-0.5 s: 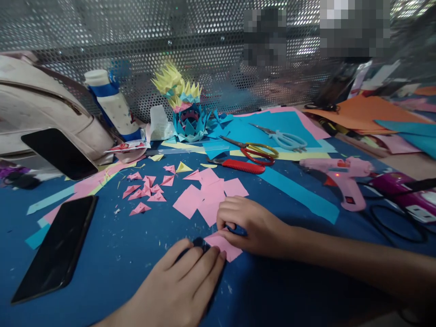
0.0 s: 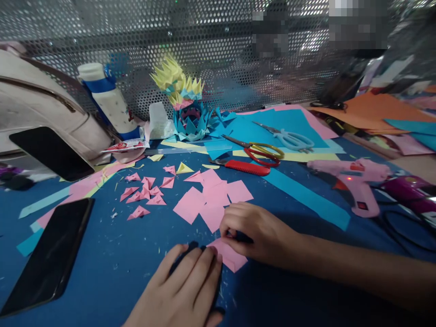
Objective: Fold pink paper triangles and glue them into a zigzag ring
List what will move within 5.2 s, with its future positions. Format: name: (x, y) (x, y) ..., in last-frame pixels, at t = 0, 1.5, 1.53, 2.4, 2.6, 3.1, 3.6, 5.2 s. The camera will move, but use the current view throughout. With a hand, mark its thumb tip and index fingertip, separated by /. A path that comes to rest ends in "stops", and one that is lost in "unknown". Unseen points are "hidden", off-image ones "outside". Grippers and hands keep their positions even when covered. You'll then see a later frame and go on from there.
right hand: (226, 235)/(228, 240) (233, 242)/(233, 246) (233, 242)/(236, 247) (224, 246)/(229, 241) (222, 247)/(222, 239) (229, 240)/(223, 242) (232, 245)/(224, 245) (228, 236)/(225, 240)

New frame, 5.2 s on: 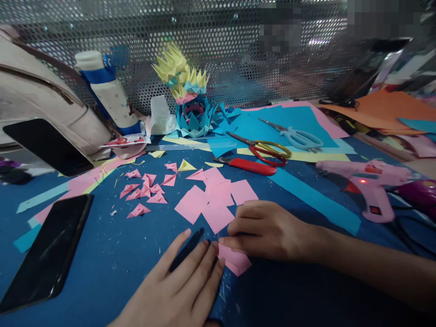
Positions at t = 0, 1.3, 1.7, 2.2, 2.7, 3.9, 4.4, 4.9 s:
folded pink paper piece: (234, 258) (234, 261) (235, 264) stops
left hand: (229, 319)/(226, 264) (227, 314)/(226, 270) (226, 311)/(227, 269) (225, 310)/(228, 268) (224, 316)/(225, 269) (225, 310)/(227, 266) stops
right hand: (232, 239)/(229, 242) (232, 254)/(228, 246) (233, 249)/(239, 252) (235, 254)/(247, 255) (239, 250)/(245, 254) (239, 262)/(253, 258) (237, 253)/(229, 246) (239, 256)/(251, 259)

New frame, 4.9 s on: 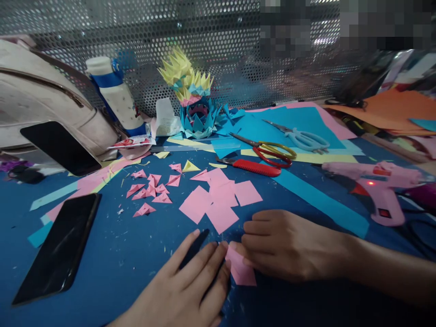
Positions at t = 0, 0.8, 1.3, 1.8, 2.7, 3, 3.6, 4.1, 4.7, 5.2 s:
right hand: (244, 256)/(256, 260) (245, 243)/(253, 250) (242, 251)/(240, 249) (245, 247)/(246, 254) (242, 251)/(244, 250) (239, 249)/(242, 249) (240, 250)/(235, 250) (241, 256)/(236, 255) (245, 250)/(242, 256) (247, 257)/(259, 264)

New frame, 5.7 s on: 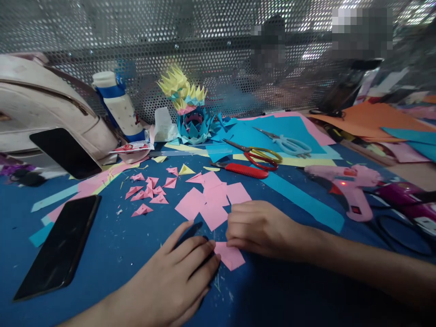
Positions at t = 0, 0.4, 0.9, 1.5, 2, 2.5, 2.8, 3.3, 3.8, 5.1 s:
folded pink paper piece: (230, 255) (231, 257) (232, 258) (232, 263) (233, 232) (227, 250) (225, 258) stops
left hand: (213, 283)/(223, 259) (209, 253)/(223, 255) (214, 241)/(215, 244) (227, 252)/(227, 249) (220, 231)/(219, 234) (238, 254)/(221, 245) (222, 250)/(209, 257) (223, 287)/(225, 264) (206, 285)/(220, 268) (211, 277)/(218, 268)
right hand: (227, 246)/(235, 244) (224, 254)/(230, 242) (225, 254)/(230, 243) (230, 224)/(233, 232) (236, 211)/(235, 224) (228, 239)/(239, 244) (224, 247)/(238, 251) (223, 244)/(225, 242) (226, 245)/(224, 250) (228, 242)/(228, 245)

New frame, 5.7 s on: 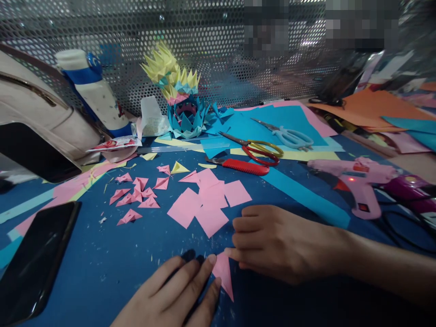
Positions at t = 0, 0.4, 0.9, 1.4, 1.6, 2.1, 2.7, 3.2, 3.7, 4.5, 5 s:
left hand: (208, 304)/(220, 283) (208, 315)/(219, 284) (208, 314)/(217, 291) (210, 297)/(223, 273) (206, 310)/(221, 282) (208, 296)/(214, 275) (209, 303)/(214, 281) (206, 283)/(220, 270) (215, 274)/(224, 277) (219, 266)/(212, 257) (220, 266)/(210, 265)
right hand: (236, 264)/(246, 263) (237, 269)/(229, 263) (241, 289)/(233, 275) (231, 258)/(227, 260) (235, 261)/(231, 260) (230, 263)/(224, 251) (233, 258)/(222, 260) (237, 264)/(231, 256) (226, 263)/(227, 259) (220, 267)/(222, 255) (222, 267)/(224, 255)

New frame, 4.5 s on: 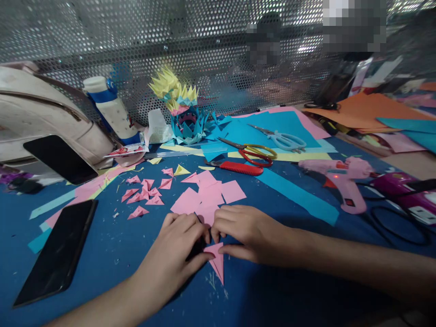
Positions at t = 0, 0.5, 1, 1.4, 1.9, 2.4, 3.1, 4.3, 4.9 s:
folded pink paper piece: (217, 259) (216, 260) (215, 258) (214, 261) (214, 261) (213, 257) (215, 240) (222, 241) (224, 239)
left hand: (215, 252)/(209, 245) (216, 253)/(207, 251) (212, 251)/(206, 252) (215, 254)/(213, 245) (213, 250)/(212, 251) (212, 247)/(210, 250) (222, 247)/(222, 265) (225, 246)/(231, 267) (222, 244)/(224, 263)
right hand: (216, 253)/(218, 243) (217, 253)/(219, 243) (219, 251)/(219, 243) (217, 255)/(224, 247) (218, 262)/(223, 254) (215, 258)/(223, 256) (215, 245)/(218, 256) (221, 237)/(226, 260) (225, 233)/(234, 256)

